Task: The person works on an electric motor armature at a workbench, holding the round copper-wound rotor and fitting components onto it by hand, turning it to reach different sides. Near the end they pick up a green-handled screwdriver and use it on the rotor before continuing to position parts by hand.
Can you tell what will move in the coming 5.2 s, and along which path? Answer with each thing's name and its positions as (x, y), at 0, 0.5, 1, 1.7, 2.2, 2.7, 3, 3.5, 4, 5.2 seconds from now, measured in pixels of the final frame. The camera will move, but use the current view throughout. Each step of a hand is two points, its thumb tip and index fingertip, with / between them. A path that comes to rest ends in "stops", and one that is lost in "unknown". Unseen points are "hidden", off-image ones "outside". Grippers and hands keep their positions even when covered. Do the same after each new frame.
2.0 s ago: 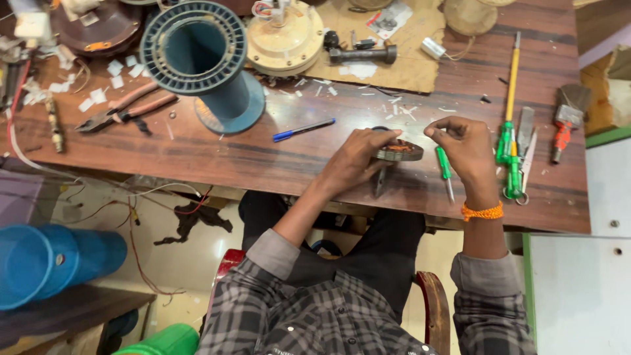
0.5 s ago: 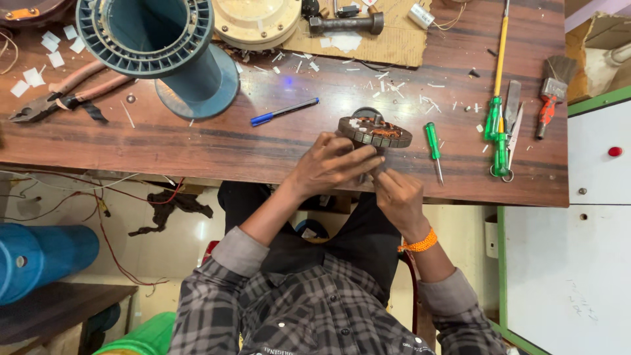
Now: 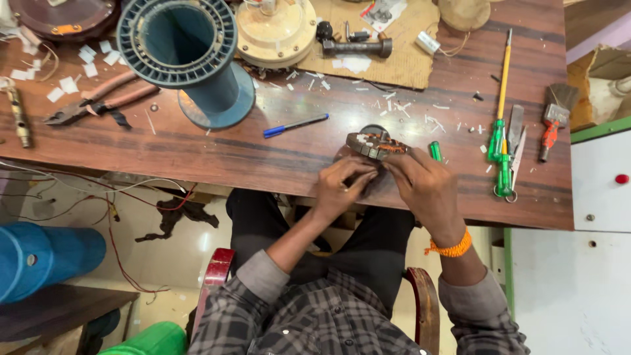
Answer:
round copper-wound motor armature: (377, 146) (375, 153) (370, 153) (370, 153) (379, 161) (383, 161) (384, 160) (379, 153) stops
left hand: (372, 174)/(371, 166) (373, 178)/(369, 178) (356, 184)/(352, 182) (353, 214)/(357, 207) (372, 179)/(396, 141) (375, 179)/(395, 147) (375, 176)/(389, 150) (368, 194)/(387, 179) (362, 178)/(360, 172) (371, 167)/(361, 166)
right hand: (388, 165)/(391, 158) (388, 144)/(386, 141) (397, 140)/(402, 141) (405, 154)/(407, 152) (417, 147)/(420, 149) (401, 184)/(401, 179) (387, 184)/(393, 179) (391, 187)/(388, 187) (381, 206)/(383, 201) (394, 139)/(397, 134)

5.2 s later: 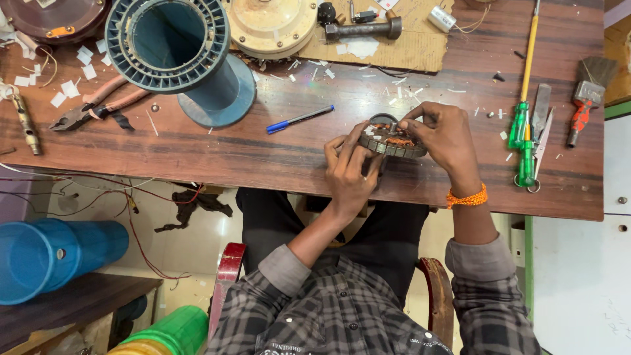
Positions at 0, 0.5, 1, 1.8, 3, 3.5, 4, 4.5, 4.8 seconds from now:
round copper-wound motor armature: (390, 141) (394, 143) (389, 148) (396, 154) (389, 147) (385, 147) (398, 149) (392, 149) (389, 145)
left hand: (381, 156)/(371, 155) (382, 156)/(399, 127) (371, 166)/(389, 99) (379, 174)/(408, 127) (380, 183)/(373, 176) (383, 167)/(376, 169) (390, 176)/(396, 150) (387, 164)/(384, 119) (379, 184)/(391, 169)
right hand: (405, 125)/(408, 119) (428, 114)/(434, 112) (420, 174)/(419, 170) (397, 190)/(399, 188) (397, 195)/(399, 189) (402, 127)/(406, 123) (432, 133)/(436, 130) (403, 175)/(407, 169) (397, 178)/(399, 182)

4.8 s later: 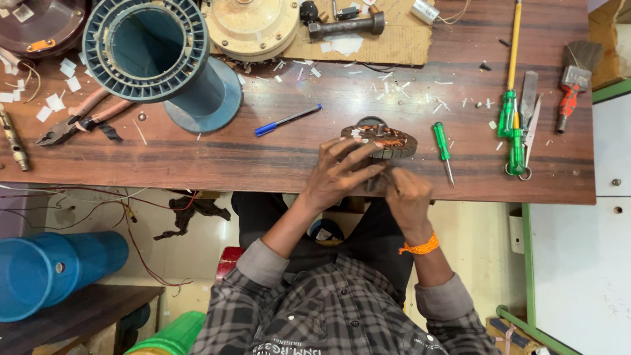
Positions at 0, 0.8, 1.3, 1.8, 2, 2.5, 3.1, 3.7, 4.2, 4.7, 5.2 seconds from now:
left hand: (372, 180)/(383, 165) (379, 161)/(377, 160) (375, 158)/(372, 161) (380, 149)/(377, 155) (383, 159)/(374, 153) (382, 156)/(380, 112) (372, 166)/(384, 155) (378, 157)/(374, 154) (371, 148)/(367, 150) (374, 167)/(369, 118) (388, 155)/(390, 125)
right hand: (390, 173)/(393, 177) (386, 142)/(391, 139) (383, 130)/(382, 126) (402, 113)/(404, 107) (411, 116)/(415, 113) (399, 159)/(402, 153) (380, 175)/(383, 173) (393, 162)/(394, 157) (400, 111)/(402, 105) (393, 123)/(391, 117) (391, 121)/(387, 113)

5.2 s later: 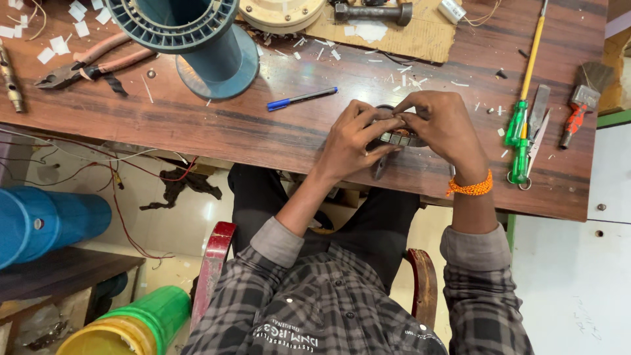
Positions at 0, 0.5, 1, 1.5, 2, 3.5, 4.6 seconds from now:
round copper-wound motor armature: (396, 133) (401, 133) (402, 130) (396, 127) (398, 124) (388, 133) (373, 136)
left hand: (394, 149)/(402, 120) (392, 148)/(399, 121) (392, 145)/(398, 119) (386, 168)/(403, 148) (383, 157)/(387, 146) (324, 248)/(335, 227) (367, 150)/(379, 127)
right hand: (402, 116)/(399, 108) (418, 114)/(421, 108) (412, 156)/(414, 150) (397, 161)/(397, 160) (395, 177)/(395, 171) (438, 197)/(435, 198) (446, 213)/(442, 215)

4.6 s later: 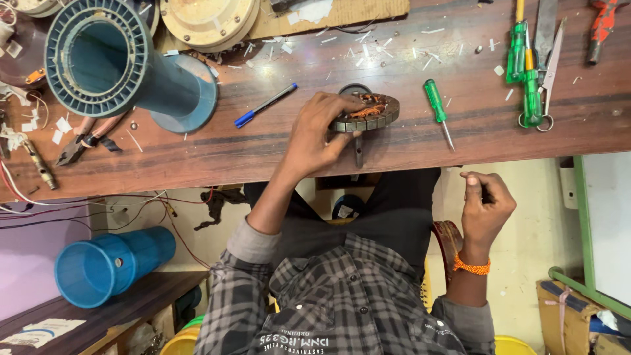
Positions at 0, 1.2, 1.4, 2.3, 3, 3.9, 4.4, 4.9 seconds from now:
round copper-wound motor armature: (366, 112) (394, 97) (396, 98) (387, 105) (376, 109) (371, 96) (372, 102) (368, 110)
small green-handled screwdriver: (438, 108) (407, 155) (399, 149) (423, 151) (393, 162) (452, 91) (442, 99) (401, 114)
left hand: (355, 133)/(359, 106) (379, 117)/(376, 91) (386, 119)/(382, 91) (383, 130)/(378, 99) (362, 129)/(368, 104) (350, 99)/(361, 62) (349, 107)/(374, 79) (312, 156)/(293, 140)
right hand: (470, 174)/(467, 176) (417, 144)/(428, 140) (408, 135)/(421, 131) (436, 140)/(452, 132) (396, 144)/(405, 142) (455, 67)/(466, 72) (462, 71)/(473, 74) (522, 74)/(509, 86)

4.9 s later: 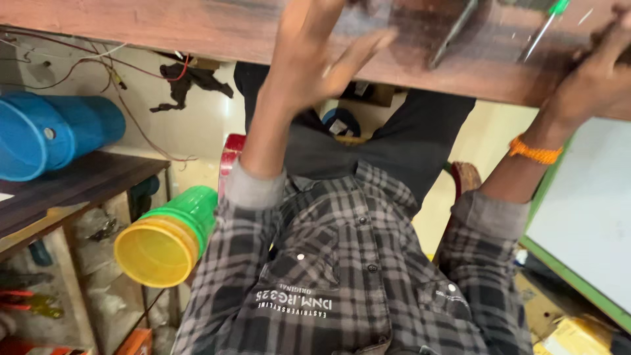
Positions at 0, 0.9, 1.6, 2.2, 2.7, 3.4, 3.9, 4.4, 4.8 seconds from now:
round copper-wound motor armature: (473, 4) (473, 4) outside outside outside outside outside outside outside
left hand: (373, 42)/(359, 4) (420, 58)/(472, 35) (452, 18)/(457, 3) outside outside outside (463, 9)/outside outside (465, 1)/outside
right hand: outside/(608, 15) (475, 32)/(487, 25) (493, 46)/(502, 37) outside outside (474, 1)/outside (476, 45)/(483, 40) outside outside

